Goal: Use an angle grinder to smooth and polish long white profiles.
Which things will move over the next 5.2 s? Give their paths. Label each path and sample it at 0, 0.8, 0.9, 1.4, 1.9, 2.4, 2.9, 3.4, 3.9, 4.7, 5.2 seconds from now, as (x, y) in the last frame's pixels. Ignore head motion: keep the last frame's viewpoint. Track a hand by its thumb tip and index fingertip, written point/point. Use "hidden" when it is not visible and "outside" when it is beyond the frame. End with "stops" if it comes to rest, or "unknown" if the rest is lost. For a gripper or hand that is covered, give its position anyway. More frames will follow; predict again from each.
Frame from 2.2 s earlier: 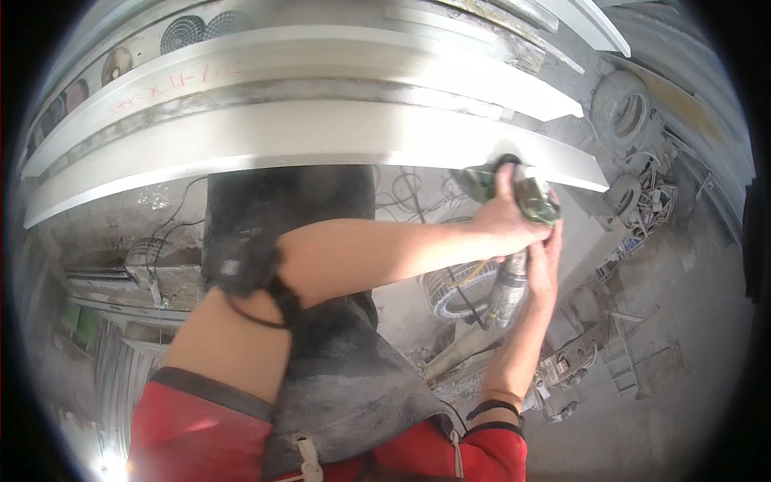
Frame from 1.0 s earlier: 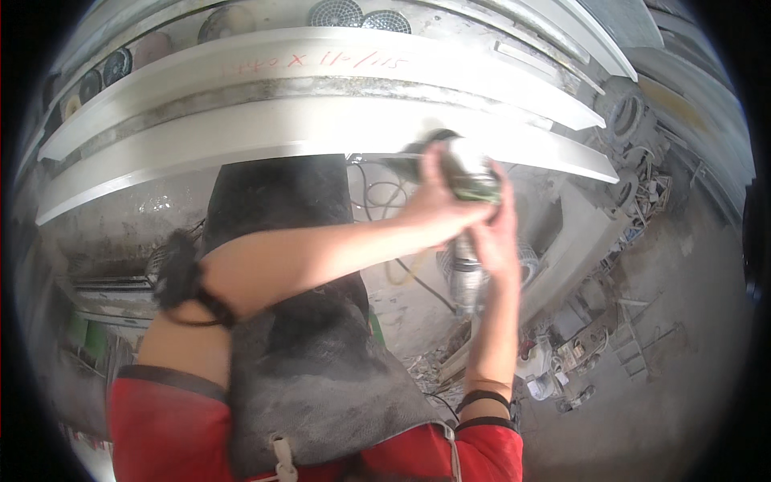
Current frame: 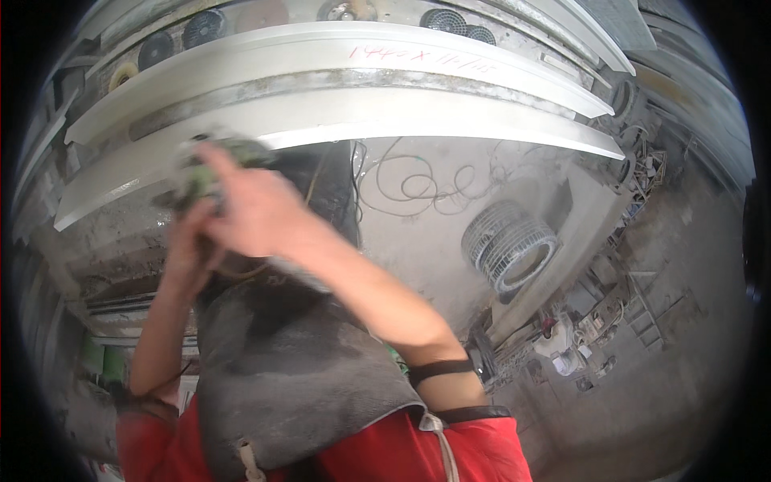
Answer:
angle grinder: (207, 181) (360, 157) (228, 179) (213, 173) (271, 187) (88, 236) (178, 212) (107, 237) (86, 239) (165, 208) (97, 243)
left hand: (205, 202)/(214, 182) (382, 184)/(334, 133) (244, 197)/(225, 160) (227, 192)/(217, 157) (280, 232)/(242, 147) (103, 253)/(99, 221) (179, 256)/(155, 179) (115, 274)/(103, 206) (95, 265)/(93, 223) (155, 252)/(147, 188) (102, 265)/(89, 214)
right hand: (208, 221)/(213, 146) (345, 199)/(386, 128) (220, 227)/(245, 138) (207, 218)/(230, 136) (254, 215)/(299, 166) (103, 256)/(89, 217) (176, 228)/(200, 192) (103, 249)/(110, 217) (96, 259)/(82, 229) (168, 217)/(193, 186) (91, 259)/(100, 220)

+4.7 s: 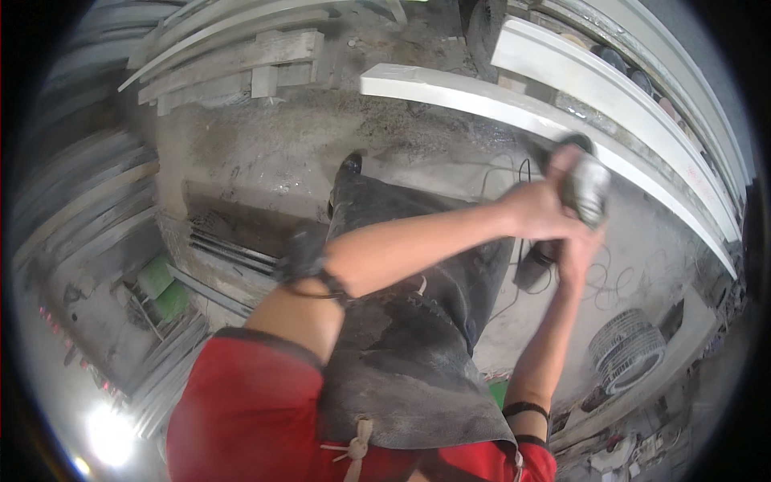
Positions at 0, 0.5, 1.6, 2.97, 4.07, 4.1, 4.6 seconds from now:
angle grinder: (584, 194) (477, 161) (464, 118) (610, 179) (486, 130) (487, 135) (639, 186)
left hand: (578, 229)/(574, 162) (466, 192)/(461, 120) (477, 135)/(437, 107) (631, 210)/(572, 155) (474, 153)/(443, 124) (497, 162)/(461, 133) (651, 204)/(612, 154)
right hand: (570, 203)/(595, 192) (434, 171)/(490, 140) (452, 145)/(498, 97) (614, 205)/(626, 173) (444, 142)/(488, 112) (467, 133)/(502, 125) (640, 210)/(648, 180)

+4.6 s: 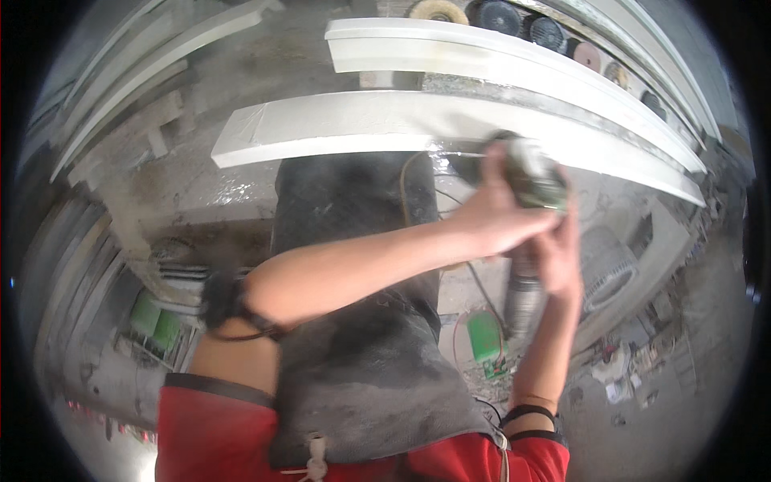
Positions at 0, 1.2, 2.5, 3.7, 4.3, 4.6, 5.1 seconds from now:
angle grinder: (534, 182) (567, 198) (570, 195) (522, 195) (645, 212) (589, 200) (290, 184)
left hand: (543, 210)/(501, 146) (554, 244)/(545, 159) (588, 231)/(543, 163) (542, 228)/(525, 188) (643, 244)/(635, 185) (592, 236)/(579, 164) (319, 208)/(317, 187)
right hand: (529, 216)/(554, 164) (524, 207)/(527, 193) (559, 218)/(586, 184) (536, 237)/(562, 179) (629, 214)/(628, 204) (568, 209)/(592, 187) (321, 219)/(325, 157)

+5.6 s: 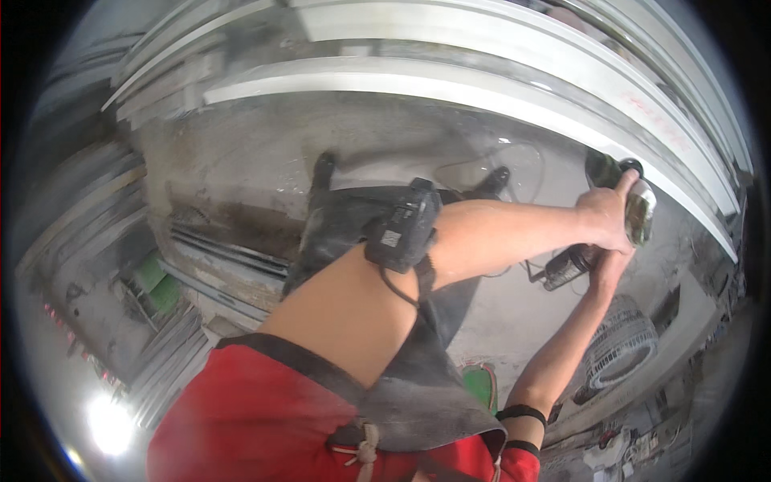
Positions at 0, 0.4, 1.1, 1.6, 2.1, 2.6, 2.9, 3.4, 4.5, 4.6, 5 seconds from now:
angle grinder: (636, 214) (300, 112) (644, 222) (519, 153) (681, 240) (661, 221) (602, 184) (718, 275) (716, 274) (722, 279) (690, 238)
left hand: (621, 258)/(619, 170) (311, 150)/(321, 120) (643, 263)/(637, 179) (519, 192)/(510, 164) (681, 275)/(680, 209) (656, 257)/(656, 204) (599, 210)/(586, 200) (716, 296)/(717, 250) (715, 297)/(716, 250) (721, 297)/(721, 253) (686, 264)/(695, 220)
right hand: (613, 222)/(612, 212) (298, 148)/(323, 87) (619, 232)/(639, 215) (521, 197)/(562, 149) (667, 255)/(681, 241) (649, 242)/(670, 219) (606, 228)/(625, 176) (707, 277)/(705, 271) (705, 282)/(704, 275) (711, 280)/(709, 275) (678, 258)/(698, 233)

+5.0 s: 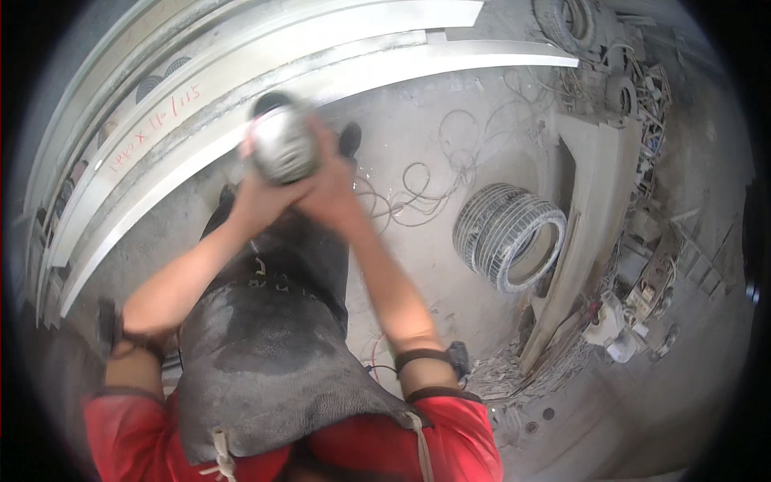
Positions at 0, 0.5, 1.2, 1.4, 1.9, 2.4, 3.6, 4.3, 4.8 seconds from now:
angle grinder: (283, 147) (490, 103) (459, 88) (333, 100) (563, 67) (463, 70) (547, 93) (559, 90) (338, 125)
left hand: (309, 178)/(265, 125) (506, 132)/(465, 67) (487, 98)/(404, 86) (365, 107)/(333, 117) (586, 70)/(530, 59) (496, 85)/(470, 83) (558, 123)/(520, 72) (570, 117)/(533, 65) (374, 154)/(344, 124)
right hand: (288, 186)/(317, 114) (470, 125)/(485, 99) (465, 117)/(466, 61) (365, 129)/(356, 76) (566, 88)/(563, 61) (486, 100)/(468, 55) (527, 107)/(538, 88) (538, 105)/(539, 93) (365, 155)/(378, 100)

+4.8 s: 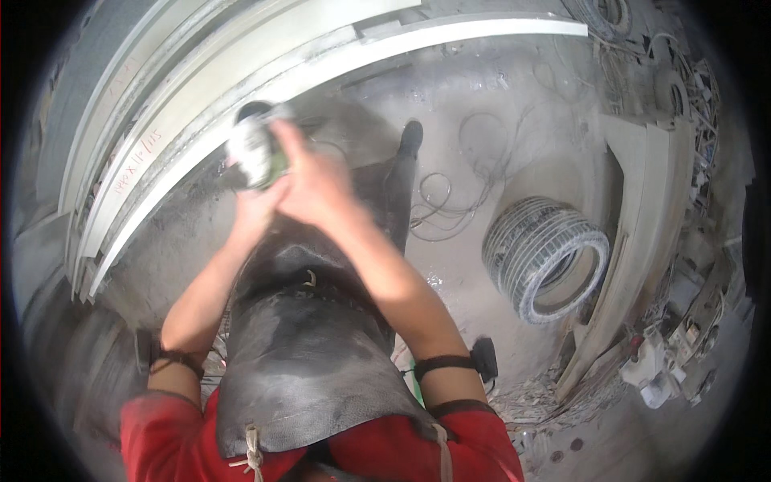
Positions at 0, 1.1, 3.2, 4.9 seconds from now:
angle grinder: (258, 152) (186, 208) (117, 276) (105, 295)
left hand: (300, 178)/(283, 145) (210, 228)/(201, 197) (128, 292)/(126, 276) (109, 309)/(107, 290)
right hand: (285, 181)/(295, 119) (197, 234)/(195, 184) (127, 290)/(118, 260) (111, 304)/(101, 288)

